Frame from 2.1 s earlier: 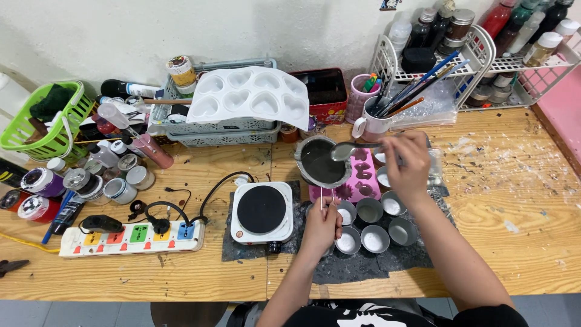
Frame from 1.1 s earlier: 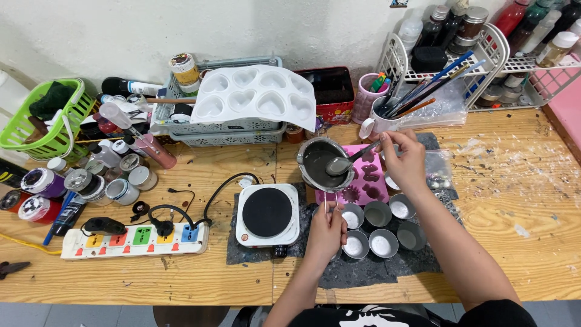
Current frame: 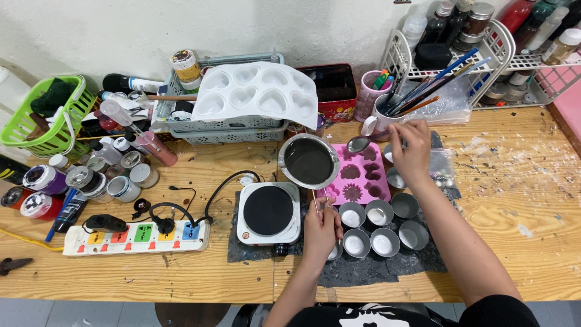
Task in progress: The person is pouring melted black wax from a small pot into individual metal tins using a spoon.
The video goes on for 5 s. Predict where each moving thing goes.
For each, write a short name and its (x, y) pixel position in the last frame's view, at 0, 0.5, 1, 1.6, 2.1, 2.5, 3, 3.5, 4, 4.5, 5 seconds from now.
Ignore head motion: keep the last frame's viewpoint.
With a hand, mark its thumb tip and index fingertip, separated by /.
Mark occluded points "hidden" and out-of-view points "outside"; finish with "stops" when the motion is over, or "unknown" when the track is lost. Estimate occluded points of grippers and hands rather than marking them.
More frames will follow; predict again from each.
small metal melting pot with wire handle: (309, 162) (312, 165) (316, 165) (312, 165) (311, 165) (313, 166) (320, 166) (316, 167) (314, 167) (316, 167) (328, 168)
metal spoon: (379, 136) (365, 135) (346, 155) (373, 139) (380, 135) (379, 131) (350, 155) (362, 148) (379, 138) (381, 133) (361, 154)
left hand: (331, 204)/(335, 202) (333, 206)/(336, 205) (336, 209)/(340, 207) (333, 206)/(337, 206) (332, 206)/(336, 205) (333, 207)/(336, 206) (338, 210)/(341, 208) (335, 210)/(338, 208) (333, 209)/(337, 207) (334, 208)/(337, 208) (342, 212)/(346, 211)
right hand: (391, 129)/(391, 126) (387, 124)/(385, 122) (364, 140)/(360, 138) (400, 122)/(395, 124) (389, 130)/(388, 127) (394, 127)/(395, 124) (364, 147)/(363, 142) (391, 130)/(384, 131) (396, 129)/(394, 127) (396, 129)/(395, 127) (377, 148)/(376, 144)

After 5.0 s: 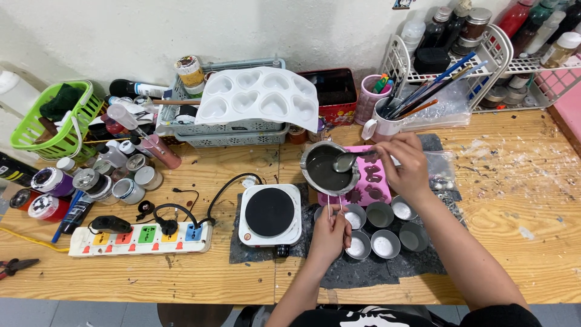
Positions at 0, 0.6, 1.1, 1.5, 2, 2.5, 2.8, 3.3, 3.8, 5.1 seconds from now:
small metal melting pot with wire handle: (330, 169) (329, 169) (319, 168) (317, 170) (298, 189) (296, 201) (300, 202) (304, 196) (294, 185) (296, 187)
metal spoon: (362, 154) (372, 155) (406, 143) (405, 145) (381, 156) (321, 193) (327, 190) (343, 176) (363, 156) (341, 160)
left hand: (344, 213)/(348, 212) (343, 213)/(347, 213) (338, 209)/(342, 210) (335, 214)/(339, 213) (317, 237)/(322, 236) (317, 252)/(322, 250) (320, 254)/(324, 252) (324, 246)/(327, 244) (316, 233)/(320, 230) (318, 237)/(321, 233)
right hand: (378, 148)/(377, 145) (403, 136)/(396, 137) (426, 133)/(422, 133) (421, 143)/(418, 141) (420, 148)/(413, 145) (333, 187)/(332, 183) (347, 171)/(342, 170) (368, 152)/(361, 155) (391, 134)/(382, 136) (366, 147)/(362, 146)

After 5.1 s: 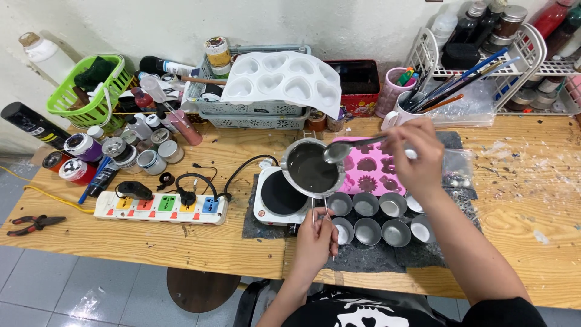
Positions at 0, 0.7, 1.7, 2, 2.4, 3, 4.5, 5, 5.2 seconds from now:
small metal melting pot with wire handle: (313, 168) (324, 169) (294, 163) (293, 164) (302, 167) (325, 173) (301, 164) (314, 170) (323, 173)
metal spoon: (361, 143) (354, 161) (380, 146) (376, 143) (383, 138) (354, 167) (376, 166) (384, 150) (366, 156)
left hand: (330, 218)/(333, 215) (339, 220)/(342, 218) (314, 213)/(318, 210) (313, 214)/(318, 211) (321, 218)/(324, 214) (338, 224)/(342, 221) (319, 215)/(322, 211) (329, 221)/(332, 218) (336, 223)/(340, 220)
right hand: (388, 131)/(384, 130) (379, 139)/(373, 141) (399, 130)/(396, 130) (387, 136)/(385, 133) (405, 127)/(401, 125) (370, 157)/(368, 153) (390, 158)/(387, 154) (415, 140)/(409, 136) (387, 151)/(383, 148)

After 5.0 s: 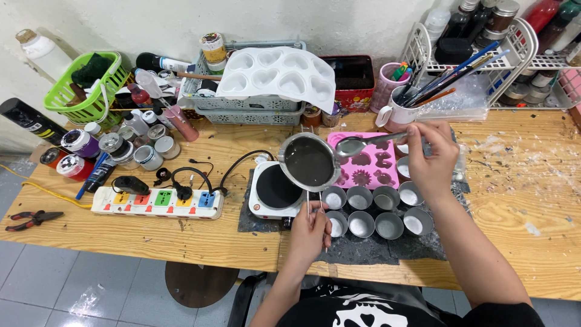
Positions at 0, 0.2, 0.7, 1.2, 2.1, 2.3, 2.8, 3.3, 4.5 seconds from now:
small metal melting pot with wire handle: (310, 162) (319, 164) (325, 166) (318, 166) (286, 156) (290, 157) (313, 163) (323, 167) (289, 157)
metal spoon: (377, 140) (359, 145) (353, 160) (361, 154) (366, 155) (363, 156) (370, 136) (351, 157) (365, 156)
left hand: (324, 211)/(327, 209) (332, 213)/(335, 211) (336, 217)/(340, 213) (330, 215)/(333, 213) (305, 204)/(309, 201) (309, 206)/(313, 201) (326, 213)/(329, 211) (335, 218)/(339, 215) (310, 206)/(312, 203)
right hand: (407, 129)/(401, 126) (379, 140)/(376, 137) (376, 141)/(370, 140) (387, 132)/(381, 133) (378, 146)/(376, 143) (375, 154)/(373, 147) (403, 123)/(397, 122) (370, 142)/(367, 139) (378, 150)/(376, 145)

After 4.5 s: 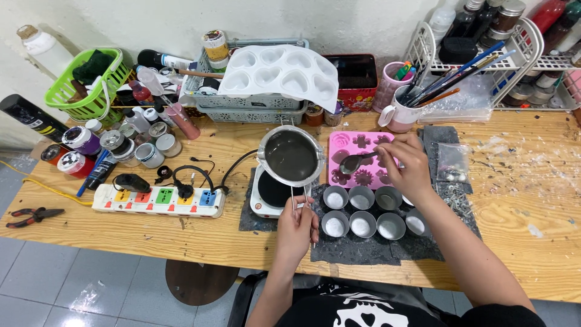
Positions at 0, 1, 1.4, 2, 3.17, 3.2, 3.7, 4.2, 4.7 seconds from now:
small metal melting pot with wire handle: (290, 156) (331, 149) (322, 144) (306, 136) (324, 146) (325, 146) (327, 146) (313, 142) (304, 142)
metal spoon: (368, 155) (357, 137) (357, 129) (372, 110) (357, 121) (356, 124) (356, 137) (372, 116) (370, 116)
left hand: (311, 206)/(314, 202) (346, 196)/(349, 194) (342, 188)/(343, 184) (329, 178)/(329, 173) (343, 192)/(343, 186) (344, 192)/(345, 186) (345, 191)/(347, 187) (335, 186)/(335, 182) (325, 190)/(327, 186)
right hand: (380, 150)/(379, 145) (379, 119)/(374, 119) (381, 108)/(375, 112) (397, 89)/(392, 93) (375, 115)/(373, 111) (371, 119)/(369, 114) (379, 113)/(373, 118) (399, 93)/(393, 97) (383, 105)/(381, 105)

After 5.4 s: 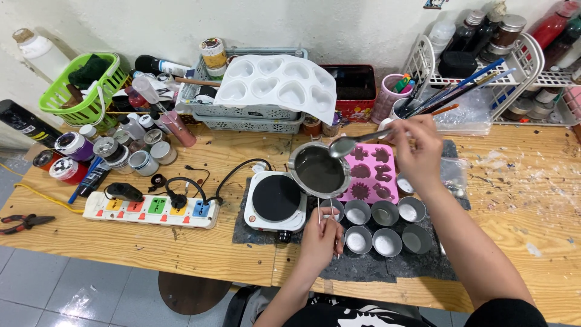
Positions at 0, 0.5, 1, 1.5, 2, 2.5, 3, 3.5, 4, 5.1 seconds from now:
small metal melting pot with wire handle: (320, 170) (328, 170) (309, 166) (285, 167) (268, 184) (274, 195) (273, 198) (273, 200) (275, 198) (278, 201)
metal spoon: (367, 137) (355, 158) (371, 132) (371, 131) (371, 133) (327, 172) (283, 220) (278, 220) (277, 214) (302, 202)
left hand: (335, 220)/(338, 214) (342, 221)/(345, 215) (327, 216)/(329, 211) (303, 218)/(308, 213) (275, 236)/(284, 232) (273, 247)/(282, 244) (266, 248)/(279, 246) (260, 248)/(275, 247) (246, 248)/(254, 235) (240, 244)/(246, 233)
right hand: (394, 126)/(390, 123) (376, 142)/(374, 140) (402, 112)/(394, 116) (385, 122)/(382, 121) (389, 129)/(388, 125) (363, 181)/(358, 174) (296, 236)/(288, 226) (293, 230)/(288, 220) (293, 234)/(286, 222) (312, 222)/(307, 210)

